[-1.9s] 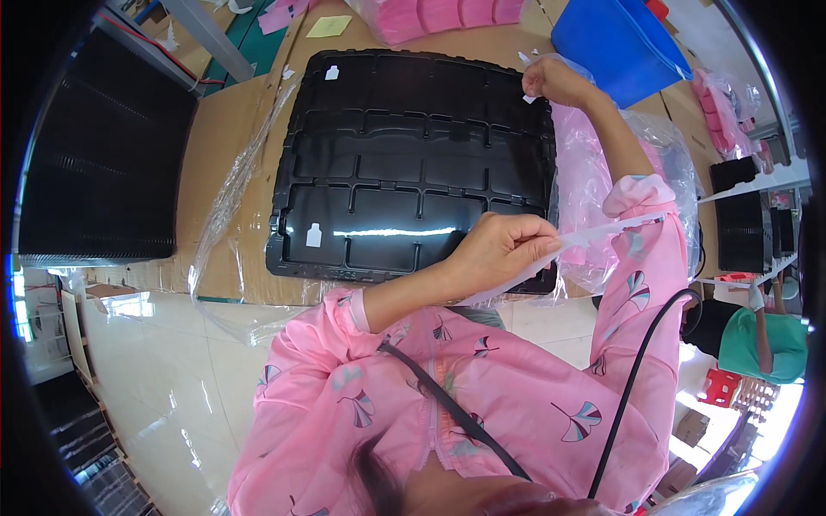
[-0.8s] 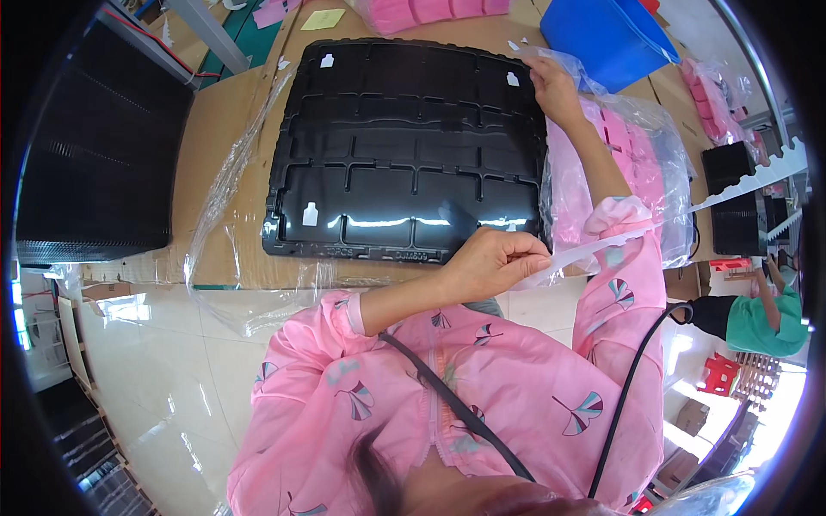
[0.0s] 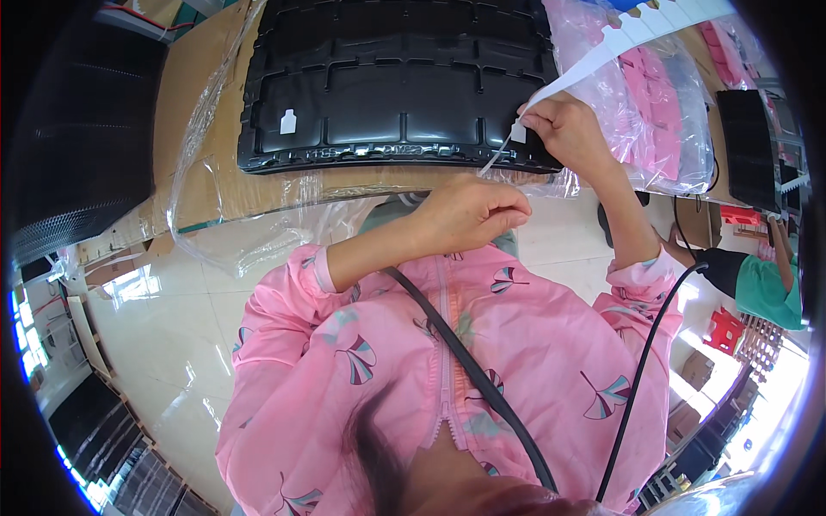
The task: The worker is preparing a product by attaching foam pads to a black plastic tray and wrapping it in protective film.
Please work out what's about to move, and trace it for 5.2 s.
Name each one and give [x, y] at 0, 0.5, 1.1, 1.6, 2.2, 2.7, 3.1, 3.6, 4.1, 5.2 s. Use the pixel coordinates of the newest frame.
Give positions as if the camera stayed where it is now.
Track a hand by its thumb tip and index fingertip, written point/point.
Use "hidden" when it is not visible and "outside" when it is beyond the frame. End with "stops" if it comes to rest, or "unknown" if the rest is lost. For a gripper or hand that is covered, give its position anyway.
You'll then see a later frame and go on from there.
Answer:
white notched sticker strip: [581, 71] [594, 89] [602, 89] [595, 80] [591, 74] [603, 101] [596, 71] [599, 73] [574, 59] [574, 59]
small white adhesive backing tab: [519, 132] [519, 132] [519, 132] [519, 132] [518, 134] [517, 135] [515, 137] [529, 126] [500, 77] [495, 78]
left hand: [516, 221]/[520, 213] [503, 214]/[507, 205] [497, 171]/[498, 160] [497, 173]/[496, 155] [495, 173]/[493, 158] [495, 172]/[495, 159] [493, 173]/[493, 160] [493, 176]/[494, 165] [289, 107]/[291, 100] [280, 113]/[287, 111]
right hand: [529, 118]/[526, 110] [535, 124]/[527, 119] [533, 123]/[531, 119] [536, 130]/[535, 126] [535, 132]/[532, 127] [534, 135]/[533, 131] [533, 139]/[532, 134] [548, 133]/[546, 128] [512, 79]/[513, 79] [508, 81]/[510, 79]

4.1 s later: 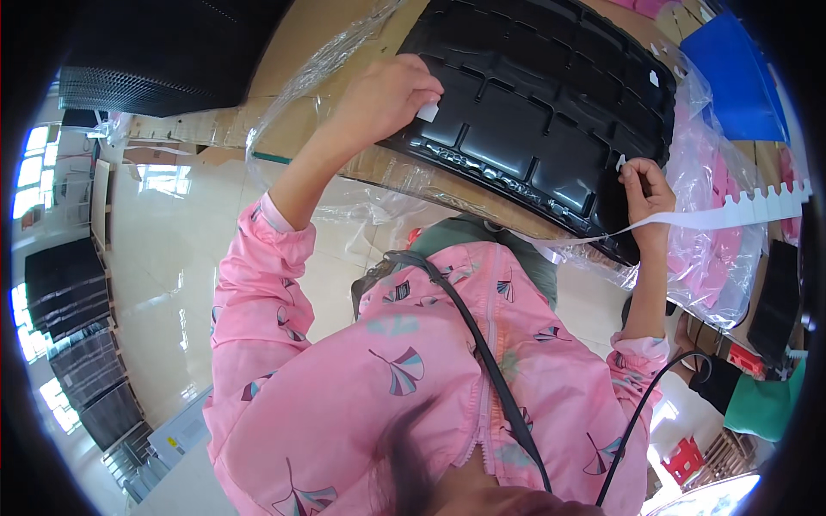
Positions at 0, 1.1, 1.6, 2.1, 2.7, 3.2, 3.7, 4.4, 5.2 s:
small white adhesive backing tab: [621, 163] [616, 162] [618, 162] [616, 161] [617, 161] [617, 161] [615, 161] [559, 91] hidden
small white adhesive backing tab: [427, 112] [427, 112] [429, 112] [428, 113] [430, 113] [430, 114] [422, 125] [545, 92] hidden
left hand: [431, 95]/[434, 89] [420, 95]/[426, 96] [420, 98]/[424, 99] [421, 107]/[422, 97] [425, 107]/[421, 102] [425, 105]/[420, 101] [410, 120]/[405, 118] [564, 63]/[569, 80] outside
right hand: [627, 167]/[627, 168] [623, 168]/[625, 167] [624, 171]/[626, 169] [623, 168]/[625, 167] [623, 168]/[624, 167] [622, 168]/[623, 166] [621, 169]/[623, 167] [569, 97]/[565, 98] [618, 137]/[616, 128]

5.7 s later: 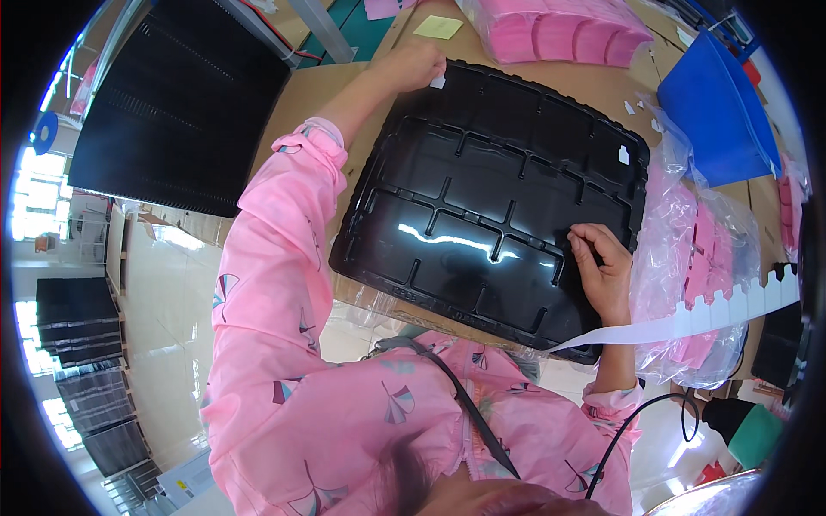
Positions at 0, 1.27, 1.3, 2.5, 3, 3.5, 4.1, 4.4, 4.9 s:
small white adhesive backing tab: hidden hidden hidden [515, 171] [517, 189] [517, 192] [518, 194] hidden hidden
small white adhesive backing tab: [438, 81] [442, 83] [443, 84] [549, 173] [551, 190] [549, 191] [550, 194] hidden hidden
small white adhesive backing tab: [623, 155] [623, 155] [623, 155] [623, 155] [623, 155] [625, 158] [625, 159] [623, 158] [616, 180]
left hand: [437, 71]/[436, 70] [437, 75]/[430, 79] [437, 76]/[430, 80] [521, 140]/[528, 154] [535, 174]/[535, 177] [537, 177]/[536, 181] [539, 179]/[539, 177] [548, 186]/[546, 179] [549, 184]/[557, 184]
right hand: [578, 238]/[577, 228] [578, 239]/[577, 229] [578, 239]/[577, 229] [626, 144]/[625, 139] [629, 146]/[629, 147] [637, 148]/[634, 147] [632, 151]/[631, 152] [631, 155]/[628, 156] [627, 184]/[627, 185]

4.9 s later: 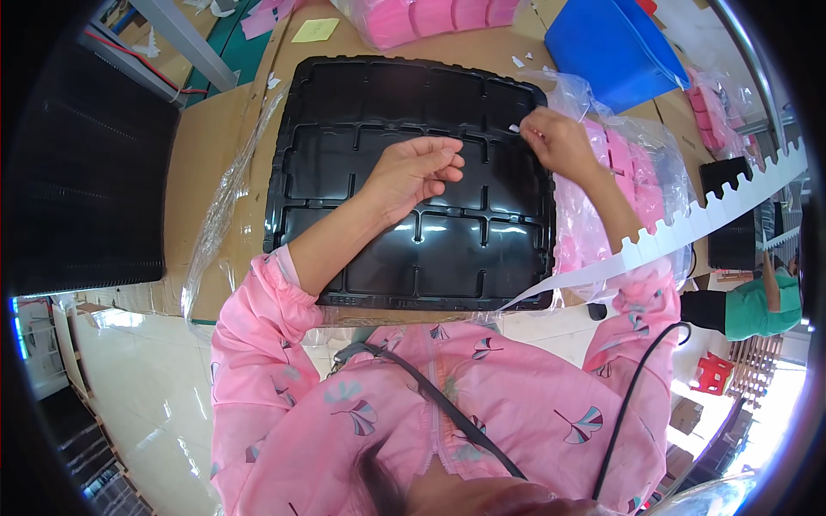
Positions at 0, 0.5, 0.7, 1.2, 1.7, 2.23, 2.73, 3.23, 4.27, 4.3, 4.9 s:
pink foam sheet with cross cutouts: [619, 178] [619, 178] [619, 178] [619, 178] [644, 214] [706, 225] [710, 233] [505, 137] [406, 196] [407, 196] [415, 197]
left hand: [449, 150]/[457, 148] [521, 100]/[521, 104] [633, 19]/[630, 18] [635, 21]/[624, 16] [587, 130]/[581, 122] [642, 164]/[618, 144] [628, 141]/[632, 119] [382, 109]/[381, 99] [312, 187]/[298, 149] [312, 189]/[296, 150] [321, 198]/[297, 157]
right hand: [528, 130]/[528, 131] [536, 167]/[534, 148] [611, 207]/[611, 194] [627, 204]/[626, 197] [586, 183]/[585, 182] [679, 177]/[674, 178] [691, 150]/[686, 149] [556, 189]/[577, 151] [535, 243]/[527, 234] [535, 246]/[527, 236] [533, 260]/[525, 248]

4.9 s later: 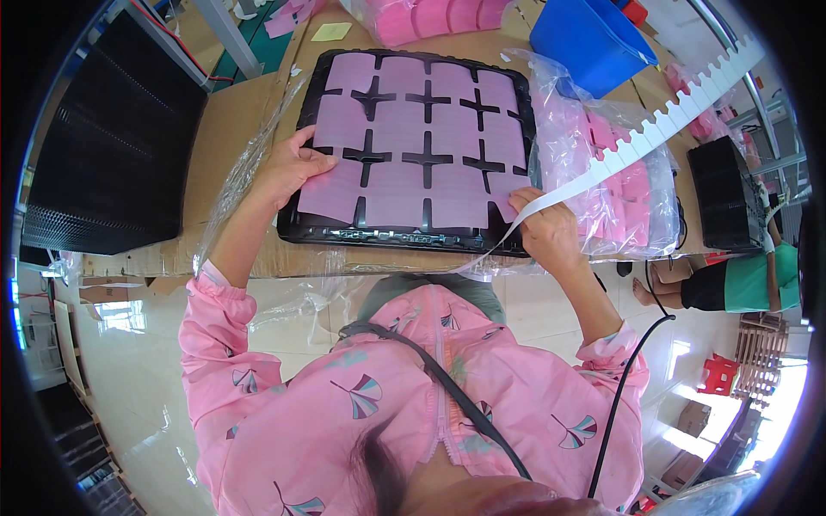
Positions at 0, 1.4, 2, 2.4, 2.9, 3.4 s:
left hand: [337, 160]/[316, 132] [383, 109]/[363, 79] [387, 105]/[363, 70] [383, 104]/[349, 67] [397, 115]/[353, 89] [392, 95]/[353, 60]
right hand: [527, 215]/[518, 201] [511, 125]/[505, 109] [461, 101]/[484, 81] [481, 104]/[505, 88] [473, 107]/[502, 90] [484, 102]/[507, 87]

